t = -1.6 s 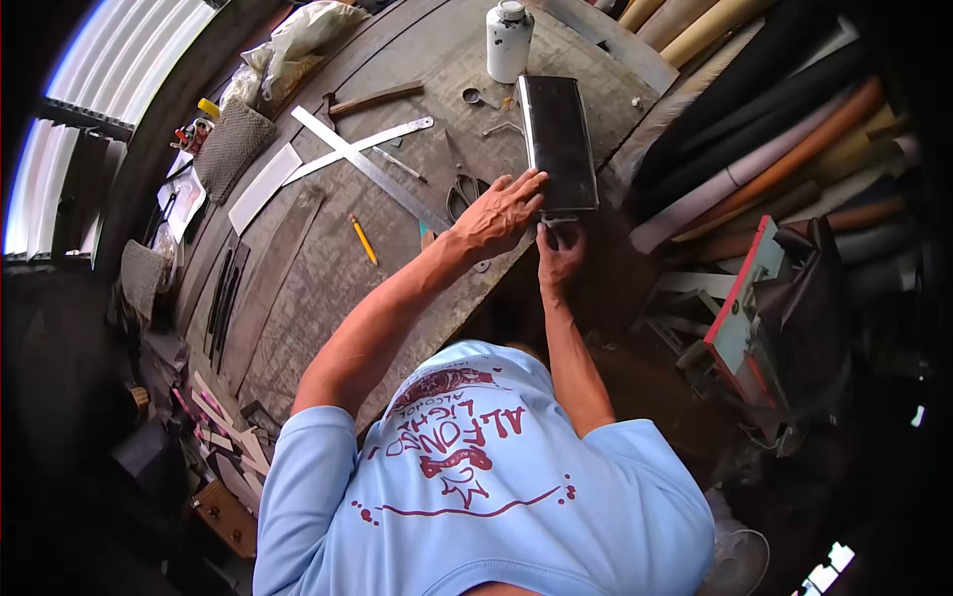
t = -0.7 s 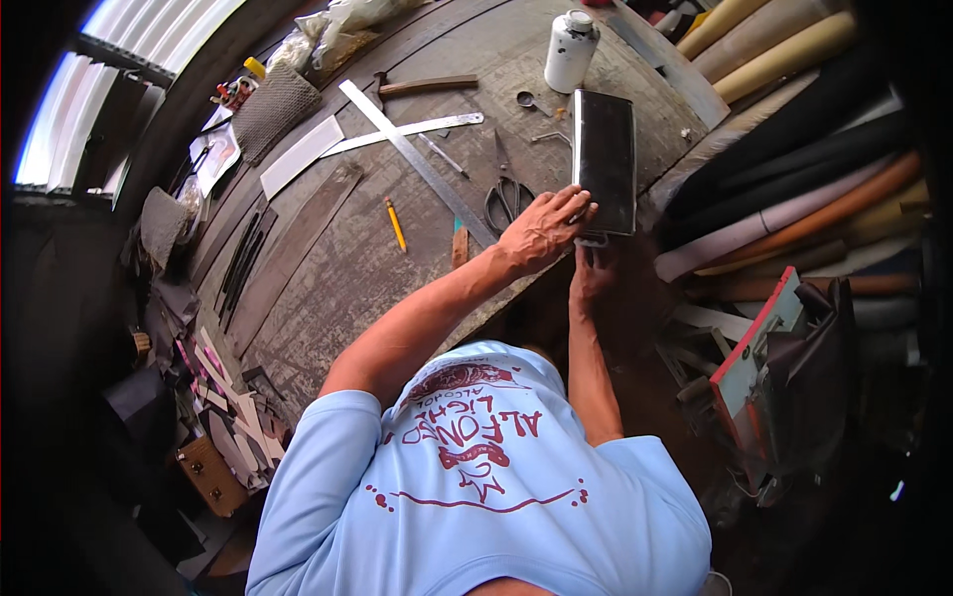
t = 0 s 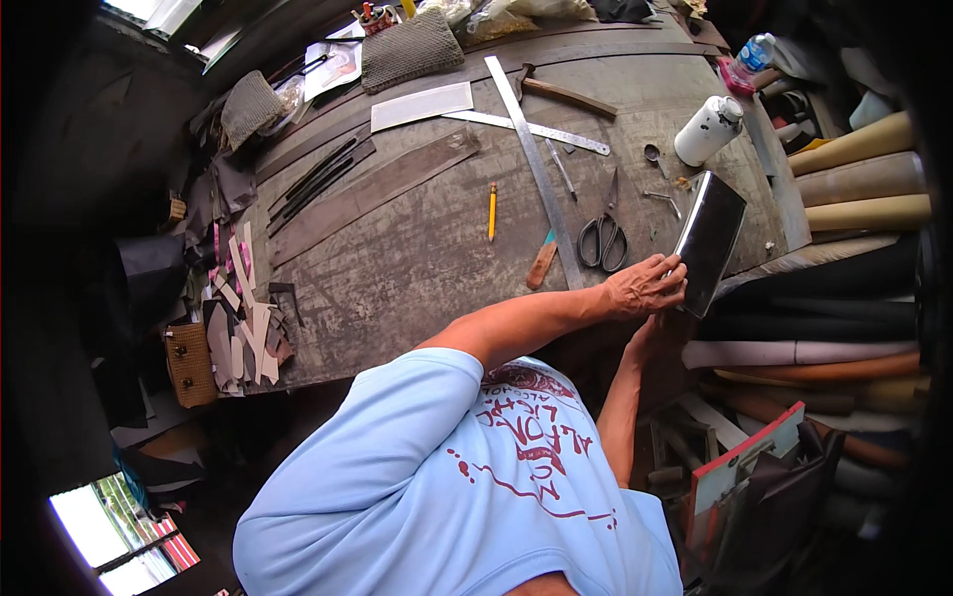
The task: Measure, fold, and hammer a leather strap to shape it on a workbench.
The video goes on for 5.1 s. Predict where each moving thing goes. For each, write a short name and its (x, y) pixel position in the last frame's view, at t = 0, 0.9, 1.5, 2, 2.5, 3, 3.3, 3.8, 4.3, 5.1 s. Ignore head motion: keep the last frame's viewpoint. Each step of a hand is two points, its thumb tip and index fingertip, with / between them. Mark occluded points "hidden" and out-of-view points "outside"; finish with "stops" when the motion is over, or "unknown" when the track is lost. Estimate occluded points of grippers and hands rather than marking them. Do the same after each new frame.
shiny rectangular metal can: (709, 243) (656, 235) stops
wide brown leather strip: (372, 189) (372, 189) (372, 205) (384, 226) (390, 241) (365, 225) stops
light grey rectangular card: (421, 106) (421, 106) (421, 106) (421, 106) (421, 106) (422, 98) (411, 124) (440, 90) (393, 264) (403, 283)
left hand: (659, 302)/(685, 286) (614, 282)/(632, 245) (290, 256)/(274, 257) (296, 283)/(286, 273) (291, 290)/(286, 278) (317, 235)/(307, 216) (364, 202)/(356, 181) (355, 249)/(354, 237) (366, 278)/(368, 269) (359, 309)/(357, 302)
right hand: (658, 296)/(673, 293) (622, 333)/(647, 326) (499, 139)/(514, 113) (526, 161)/(525, 130) (482, 132)/(475, 102) (473, 101)/(466, 85) (472, 142)/(473, 121) (495, 100)/(492, 90) (443, 244)/(430, 231) (471, 266)/(477, 259)

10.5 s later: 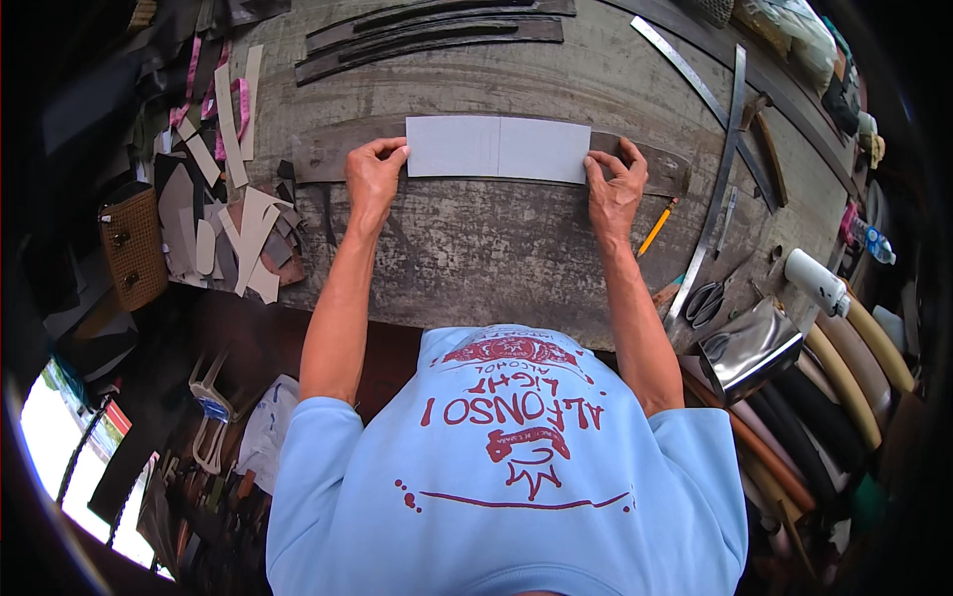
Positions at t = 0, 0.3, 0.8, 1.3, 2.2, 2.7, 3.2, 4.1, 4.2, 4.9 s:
left hand: (408, 148)/(405, 141) (410, 147)/(406, 141) (413, 147)/(410, 141) (408, 148)/(405, 142) (420, 180)/(412, 152) (414, 177)/(409, 151) (413, 175)/(410, 151) (414, 175)/(421, 144) (429, 159)/(434, 127) (509, 128)/(497, 82)
right hand: (590, 161)/(593, 155) (592, 160)/(595, 154) (595, 159)/(598, 152) (592, 159)/(596, 153) (591, 187)/(595, 161) (585, 185)/(590, 163) (586, 183)/(587, 161) (598, 177)/(593, 159) (596, 164)/(596, 139) (524, 128)/(535, 85)

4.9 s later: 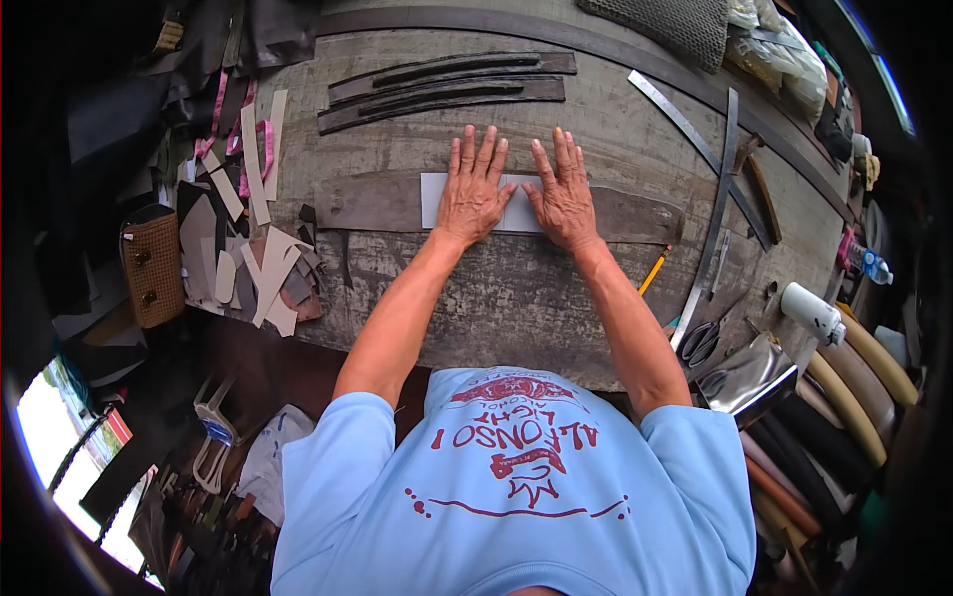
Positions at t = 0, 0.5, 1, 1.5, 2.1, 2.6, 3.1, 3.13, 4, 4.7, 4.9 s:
wide brown leather strip: (503, 204) (503, 204) (503, 204) (503, 204) (503, 204) (503, 204) (503, 204) (503, 204) (514, 217) (522, 222) (527, 226)
light grey rectangular card: (506, 203) (506, 203) (506, 203) (506, 203) (506, 203) (506, 203) (506, 203) (506, 203) (518, 219) (523, 222) (526, 225)
left hand: (512, 182)/(501, 138) (490, 194)/(468, 138) (543, 205)/(545, 182) (564, 187)/(539, 178) (557, 216)/(533, 211) (556, 217)/(532, 212) (543, 232)/(556, 215) (543, 233)/(558, 215) (457, 207)/(441, 168) (332, 182)/(329, 174) (331, 196)/(334, 189)
right hand: (526, 183)/(536, 142) (521, 202)/(525, 156) (645, 261)/(668, 236) (649, 373)/(671, 357) (638, 289)/(663, 266) (644, 252)/(673, 232) (655, 266)/(690, 240) (655, 267)/(690, 240) (680, 259)/(702, 238) (691, 255)/(712, 233) (702, 252)/(720, 233)

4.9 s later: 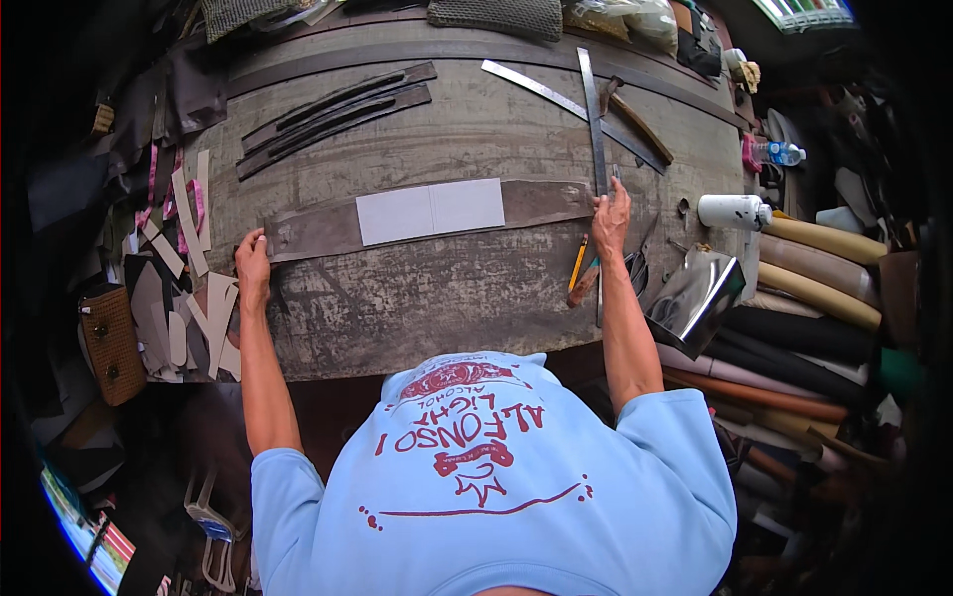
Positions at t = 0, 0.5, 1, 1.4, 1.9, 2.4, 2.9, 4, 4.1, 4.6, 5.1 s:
yellow pencil: (576, 265) (591, 256) (606, 247) (598, 262) stops
left hand: (263, 235)/(266, 231) (279, 241)/(260, 220) (372, 261)/(356, 229) (385, 288)/(363, 258) (363, 283)/(346, 255) (355, 279)/(336, 252) (384, 344)/(358, 321) (336, 317)/(317, 302) (332, 312)/(313, 297) (343, 313)/(322, 297) (341, 331)/(327, 313)
right hand: (606, 199)/(616, 176) (591, 257)/(599, 227) (600, 247)/(616, 226) (590, 370)/(606, 363) (608, 336)/(605, 332) (620, 343)/(605, 337) (632, 306)/(617, 295) (639, 313)/(620, 307) (637, 320)/(628, 311) (597, 332)/(608, 325) (551, 279)/(554, 274)

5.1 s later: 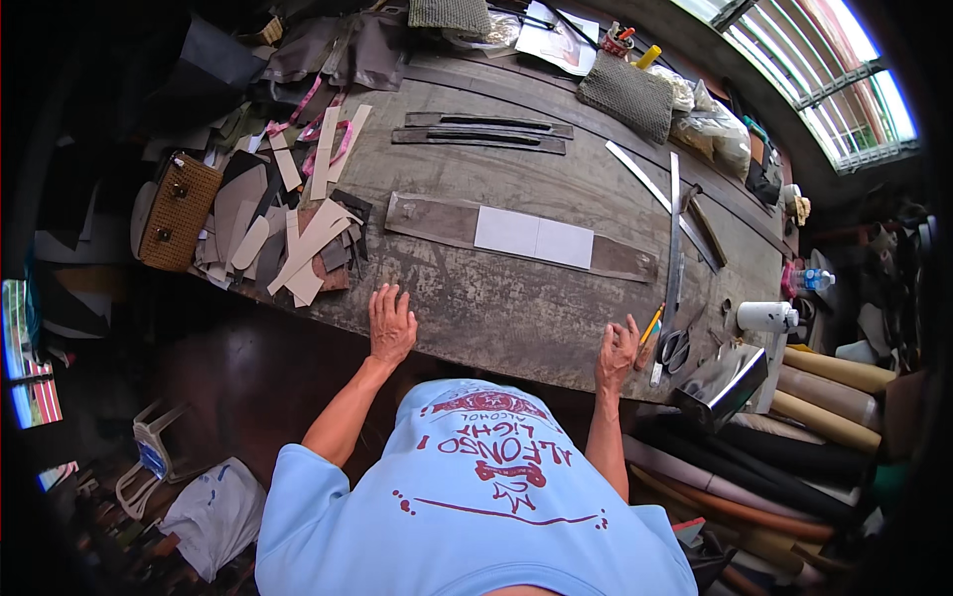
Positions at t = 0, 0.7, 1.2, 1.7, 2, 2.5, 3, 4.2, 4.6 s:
narrow dark leather strap: (481, 139) (481, 139) (488, 170) (506, 322) (503, 333) stops
left hand: (412, 315)/(407, 293) (460, 199)/(463, 196) (474, 166)/(481, 173) (471, 314)/(472, 318) (447, 333)/(437, 336) (505, 291)/(511, 268) (500, 301)/(505, 275) (485, 301)/(499, 275) (490, 300)/(502, 275)
right hand: (612, 327)/(614, 325) (545, 158)/(545, 151) (561, 196)/(561, 191) (586, 353)/(585, 332) (504, 344)/(504, 327) (513, 285)/(525, 260) (507, 294)/(520, 269) (534, 312)/(554, 285) (563, 315)/(584, 291)

